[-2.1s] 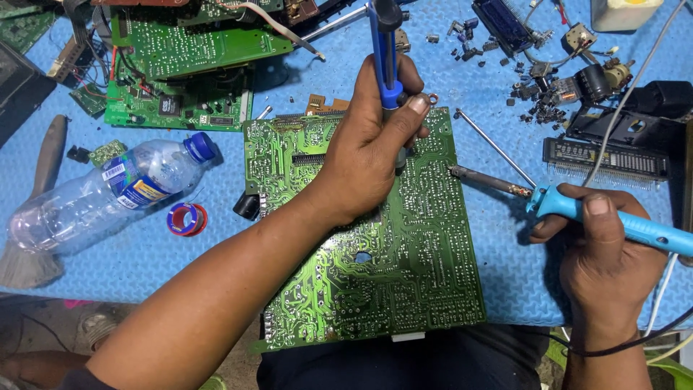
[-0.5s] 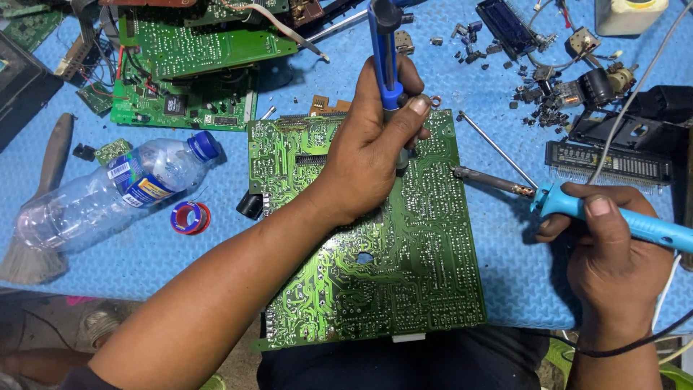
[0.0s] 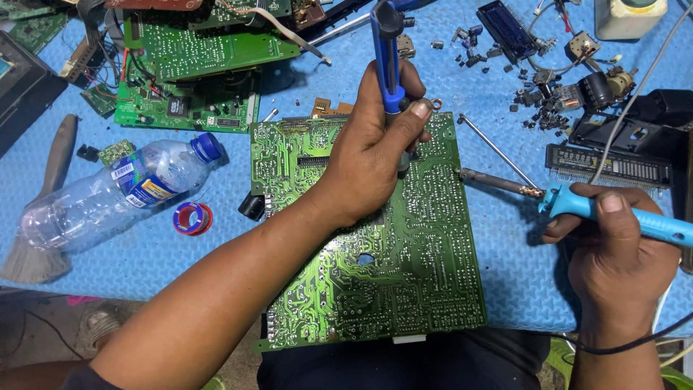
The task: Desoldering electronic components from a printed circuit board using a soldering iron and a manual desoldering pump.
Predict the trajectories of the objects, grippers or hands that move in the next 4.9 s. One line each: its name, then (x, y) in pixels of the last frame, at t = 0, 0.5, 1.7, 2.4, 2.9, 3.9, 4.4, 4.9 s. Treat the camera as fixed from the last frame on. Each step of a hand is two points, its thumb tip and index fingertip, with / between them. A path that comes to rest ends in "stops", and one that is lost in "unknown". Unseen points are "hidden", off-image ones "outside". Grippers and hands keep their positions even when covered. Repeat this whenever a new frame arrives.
left hand: (422, 109)/(420, 91) (421, 109)/(418, 93) (423, 108)/(421, 91) (416, 94)/(415, 83) (421, 95)/(423, 85) (422, 97)/(422, 86) (420, 99)/(421, 87) (427, 91)/(426, 79)
right hand: (604, 197)/(579, 191) (602, 190)/(575, 189) (591, 192)/(573, 189) (592, 193)/(572, 189) (590, 195)/(571, 190) (596, 187)/(571, 184) (593, 185)/(570, 179) (593, 186)/(569, 178)

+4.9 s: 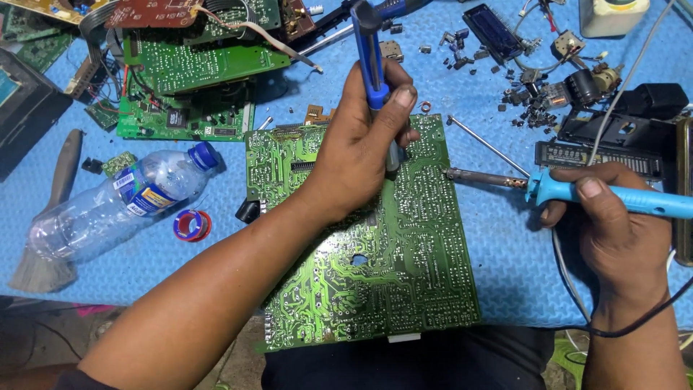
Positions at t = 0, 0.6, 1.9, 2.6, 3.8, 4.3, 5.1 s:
blue desoldering pump: (378, 94) (363, 54) (433, 86) (438, 91) (386, 91) stops
left hand: (408, 96)/(407, 84) outside/(380, 67) (466, 84)/(462, 76) (472, 93)/(468, 86) (414, 91)/(414, 85) (417, 97)/(418, 87) (415, 91)/(416, 86)
right hand: (581, 182)/(558, 175) (578, 185)/(554, 176) (580, 186)/(556, 178) (578, 185)/(556, 178) (598, 179)/(566, 177) (590, 179)/(565, 178) (587, 180)/(559, 180)

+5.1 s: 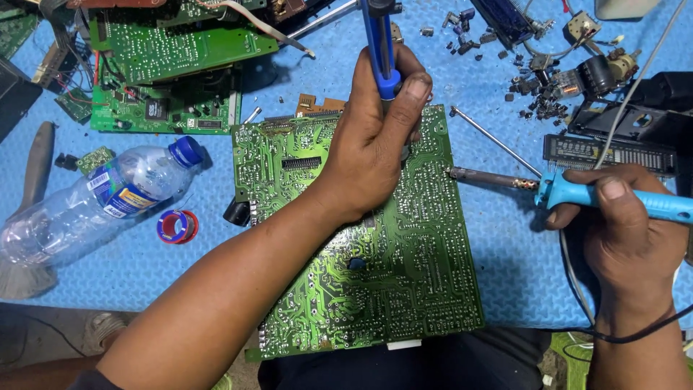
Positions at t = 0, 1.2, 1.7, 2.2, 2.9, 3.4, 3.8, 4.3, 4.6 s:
light blue soldering iron: (563, 192) (559, 203) (561, 200) (559, 202) (557, 202) (584, 198) (574, 194) (565, 194) (560, 196)
blue desoldering pump: (389, 85) (391, 85) (372, 65) (427, 71) (442, 103) (375, 42) (377, 51) (414, 70) (415, 70)
left hand: (420, 85)/(420, 77) (423, 88)/(422, 82) (408, 62)/(406, 54) (461, 67)/(462, 62) (472, 104)/(472, 97) outside/(391, 62) (409, 30)/(411, 43) (456, 70)/(436, 82) (456, 69)/(437, 79)
right hand: (602, 179)/(570, 177) (586, 194)/(572, 194) (588, 191)/(573, 191) (585, 192)/(568, 191) (581, 192)/(565, 191) (626, 190)/(593, 188) (612, 184)/(584, 182) (597, 183)/(575, 184) (591, 186)/(569, 184)

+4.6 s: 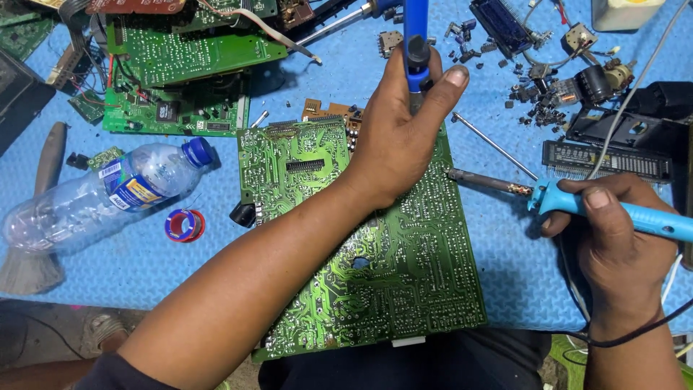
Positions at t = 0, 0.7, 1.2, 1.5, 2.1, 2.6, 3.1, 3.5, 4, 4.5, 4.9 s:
light blue soldering iron: (557, 199) (556, 201) (556, 201) (553, 202) (575, 199) (559, 199) (556, 200) (555, 203) stops
blue desoldering pump: (418, 76) (421, 68) (437, 82) (445, 112) (399, 77) stops
left hand: (457, 75)/(439, 84) (455, 65)/(454, 58) (473, 82)/(469, 79) (477, 113)/(473, 111) (437, 69)/(429, 75) (435, 77)/(431, 80) stops
right hand: (586, 189)/(566, 187) (584, 191)/(564, 190) (583, 191)/(565, 190) (581, 193)/(563, 191) (613, 188)/(581, 186) (591, 187)/(570, 188) (586, 188)/(568, 192) (580, 192)/(565, 195) (578, 194)/(565, 197) (574, 198)/(566, 200) (571, 201)/(564, 200)

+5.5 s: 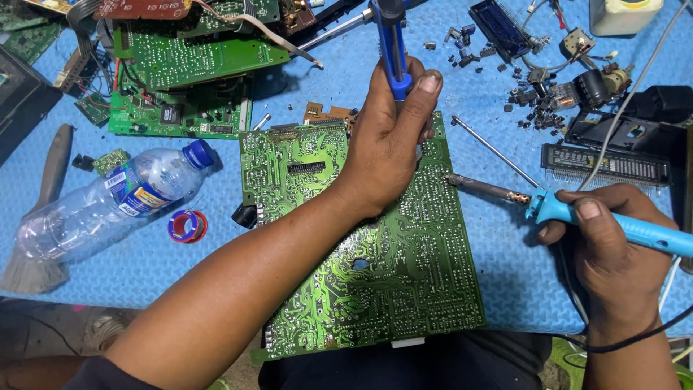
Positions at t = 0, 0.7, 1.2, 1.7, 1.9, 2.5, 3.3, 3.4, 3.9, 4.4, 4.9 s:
light blue soldering iron: (554, 208) (550, 210) (550, 209) (551, 210) (551, 211) (549, 210) (548, 210) (549, 210) (546, 213) (569, 209) (556, 209)
blue desoldering pump: (401, 86) (401, 86) (401, 85) (396, 80) (398, 66) (381, 49) (429, 92) (428, 93) (450, 130) (393, 97) (393, 103)
left hand: (431, 82)/(427, 85) (433, 84)/(429, 85) (433, 81)/(428, 83) (427, 76)/(425, 78) (430, 65)/(427, 63) (380, 13)/(399, 42) (464, 89)/(459, 84) (462, 92)/(458, 86) (481, 132)/(473, 135) (428, 97)/(419, 90) (423, 106)/(417, 100)
right hand: (578, 198)/(565, 201) (572, 202)/(566, 210) (565, 202)/(561, 199) (567, 201)/(562, 202) (568, 203)/(562, 204) (566, 203)/(561, 204) (568, 204)/(562, 208) (567, 204)/(563, 208) (564, 204)/(558, 205) (600, 199)/(579, 203) (582, 199)/(568, 204)

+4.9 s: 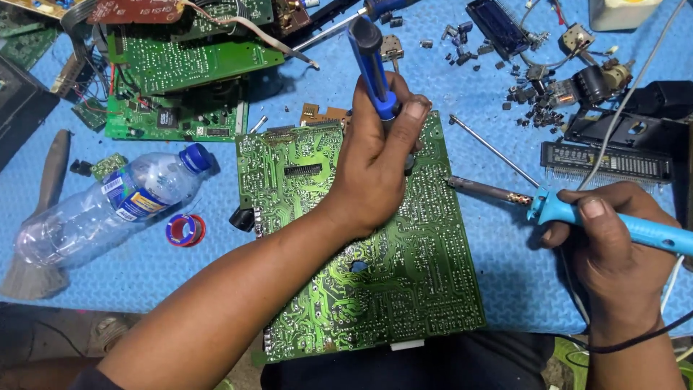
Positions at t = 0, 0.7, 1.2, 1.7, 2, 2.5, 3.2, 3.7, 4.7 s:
blue desoldering pump: (387, 105) (390, 107) (391, 107) (386, 88) (409, 87) (418, 99) (390, 56) (413, 97) (445, 116)
left hand: (416, 108)/(411, 101) (418, 111)/(414, 103) (422, 110)/(416, 105) (416, 83)/(413, 76) (442, 82)/(440, 75) (450, 97)/(445, 92) (397, 24)/(418, 40) (450, 92)/(445, 87) (479, 114)/(483, 107)

